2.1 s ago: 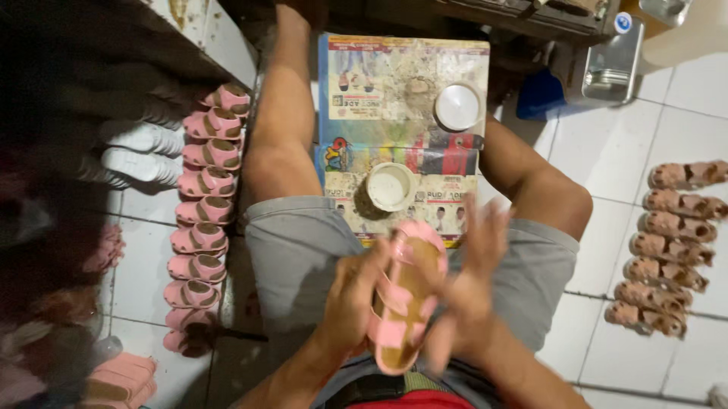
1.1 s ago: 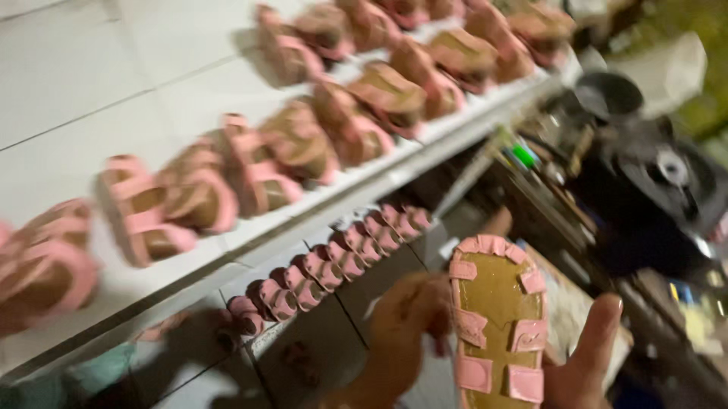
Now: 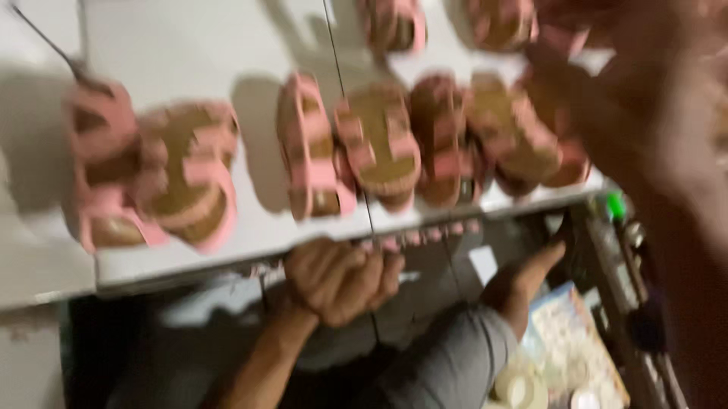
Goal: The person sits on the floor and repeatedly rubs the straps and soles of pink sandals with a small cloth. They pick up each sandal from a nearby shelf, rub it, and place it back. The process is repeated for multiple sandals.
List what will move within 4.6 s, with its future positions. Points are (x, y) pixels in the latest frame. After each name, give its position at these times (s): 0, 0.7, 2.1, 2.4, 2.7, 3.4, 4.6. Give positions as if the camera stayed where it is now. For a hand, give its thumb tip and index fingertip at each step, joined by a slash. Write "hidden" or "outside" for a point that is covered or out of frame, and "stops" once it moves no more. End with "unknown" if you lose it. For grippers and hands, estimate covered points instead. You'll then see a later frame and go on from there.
pink strapped sandal: hidden (309, 306) (481, 317) (593, 395) outside outside outside
left hand: (389, 255)/(371, 253) (329, 302)/(320, 297) (443, 271)/(463, 269) (553, 408)/(530, 340) outside outside outside
right hand: (499, 137)/outside outside (489, 393)/(520, 379) outside outside outside outside

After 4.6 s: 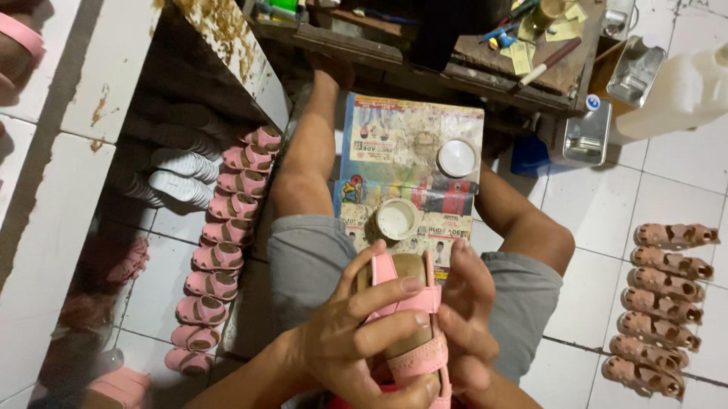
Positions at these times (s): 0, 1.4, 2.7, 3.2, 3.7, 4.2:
pink strapped sandal: (407, 324) (406, 330) (403, 298) (409, 290) (356, 273) (407, 279)
left hand: (428, 375)/(431, 389) (418, 348)/(413, 362) (415, 318)/(415, 300) (419, 309)/(422, 282) (372, 300)/(346, 251) (414, 298)/(408, 254)
right hand: (475, 375)/(439, 309) (495, 395)/(431, 339) (473, 375)/(428, 316) (502, 383)/(441, 317) (383, 231)/(383, 200) (493, 352)/(440, 291)

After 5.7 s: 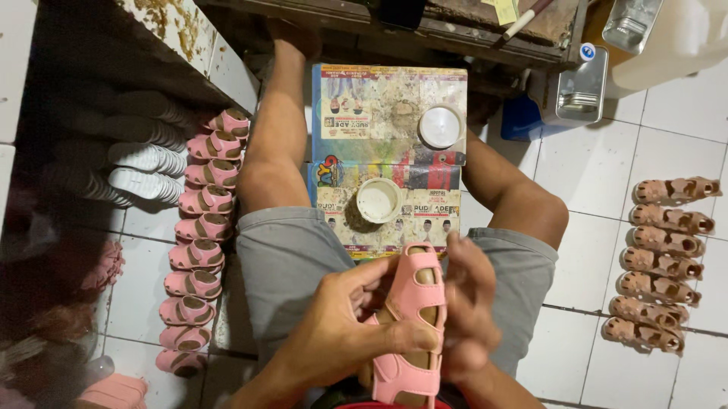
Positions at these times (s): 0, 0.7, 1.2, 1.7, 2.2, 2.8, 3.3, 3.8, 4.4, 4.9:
pink strapped sandal: (411, 324) (410, 310) (401, 297) (400, 299) (408, 308) (398, 309) (404, 313) (405, 317) (405, 321) (411, 334)
left hand: (429, 340)/(431, 278) (415, 288)/(426, 269) (403, 259)/(418, 262) (399, 255)/(419, 272) (405, 260)/(430, 275) (400, 290)/(409, 273) (404, 297)/(414, 272) (408, 300)/(416, 269) (412, 308)/(418, 268) (426, 342)/(427, 285)
right hand: (493, 370)/(457, 296) (496, 383)/(448, 320) outside/(450, 332) (483, 393)/(424, 319) (478, 398)/(424, 325) outside/(425, 326) (476, 393)/(428, 312) (483, 395)/(426, 327) (478, 369)/(428, 305) (476, 357)/(432, 297)

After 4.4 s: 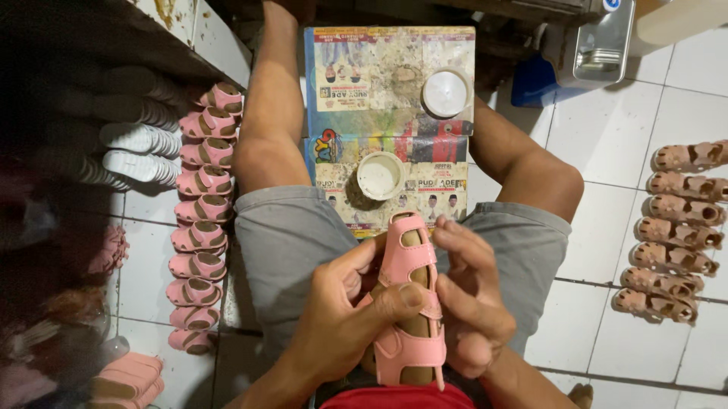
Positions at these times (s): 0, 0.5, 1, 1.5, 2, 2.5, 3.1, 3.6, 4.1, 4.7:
pink strapped sandal: (408, 303) (414, 317) (421, 315) (431, 312) (435, 310) (447, 324) (311, 242) (358, 258) (369, 268) (341, 276)
left hand: (414, 291)/(421, 248) (430, 325)/(431, 265) (444, 358)/(436, 263) (445, 372)/(437, 256) (440, 361)/(433, 256) (426, 338)/(448, 279) (263, 239)/(310, 205) (309, 219)/(376, 222) (338, 228)/(383, 246) (283, 232)/(346, 228)
right hand: (485, 351)/(433, 286) (483, 340)/(437, 278) (522, 370)/(465, 302) (523, 368)/(462, 301) (487, 350)/(472, 309) (535, 366)/(478, 315) (384, 217)/(386, 188) (461, 233)/(419, 235) (393, 373)/(377, 280) (381, 337)/(352, 246)

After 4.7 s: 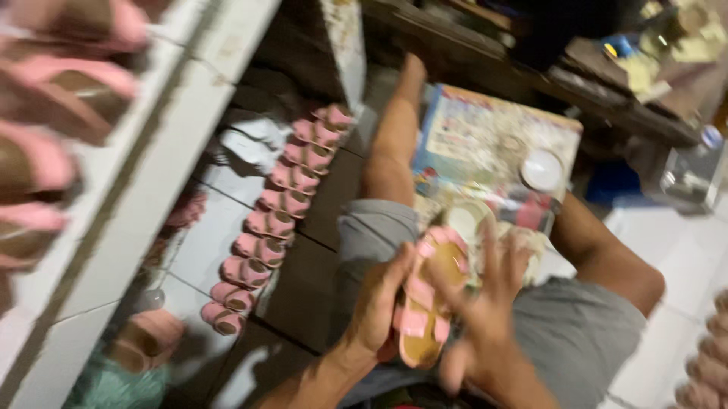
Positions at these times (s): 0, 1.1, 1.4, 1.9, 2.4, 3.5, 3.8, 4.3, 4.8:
pink strapped sandal: (430, 295) outside outside hidden hidden hidden hidden hidden hidden
pink strapped sandal: hidden hidden hidden hidden hidden (367, 242) (475, 325) (479, 333) (477, 339)
left hand: (394, 239)/(442, 254) (148, 278)/(154, 292) (156, 281)/(149, 289) (312, 231)/(312, 221) (261, 248)/(253, 256) (410, 261)/(370, 205) (490, 356)/(520, 361) (481, 368)/(508, 378) outside/(497, 344)
right hand: (462, 361)/(444, 272) outside (12, 86)/outside (343, 163)/(354, 75) unknown

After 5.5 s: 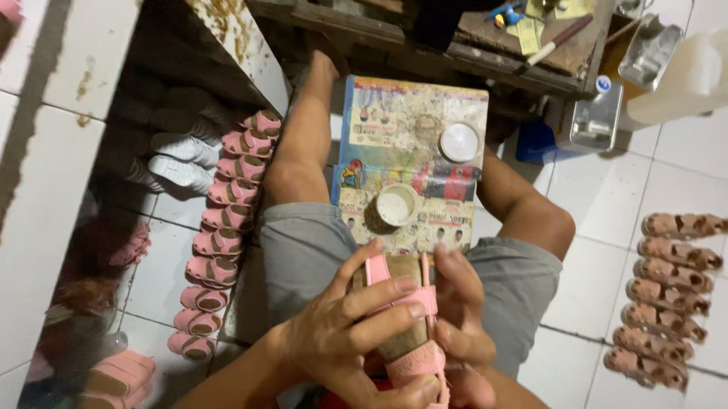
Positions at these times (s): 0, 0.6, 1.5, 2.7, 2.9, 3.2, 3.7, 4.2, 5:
pink strapped sandal: (404, 324) (404, 315) (393, 303) (400, 280) (378, 265) (346, 275) (399, 281) (406, 283) (415, 290)
left hand: (425, 383)/(425, 360) (420, 367)/(427, 358) (406, 325)/(404, 297) (408, 287)/(408, 268) (389, 280)/(382, 250) (369, 293)/(338, 245) (395, 288)/(401, 271) (394, 292)/(416, 266) (415, 325)/(414, 243)
right hand: (491, 372)/(438, 311) (503, 377)/(432, 309) (496, 385)/(422, 313) (479, 351)/(422, 291) (436, 249)/(419, 233) (383, 221)/(387, 191) (455, 321)/(427, 277) (472, 329)/(432, 272) (483, 353)/(440, 284)

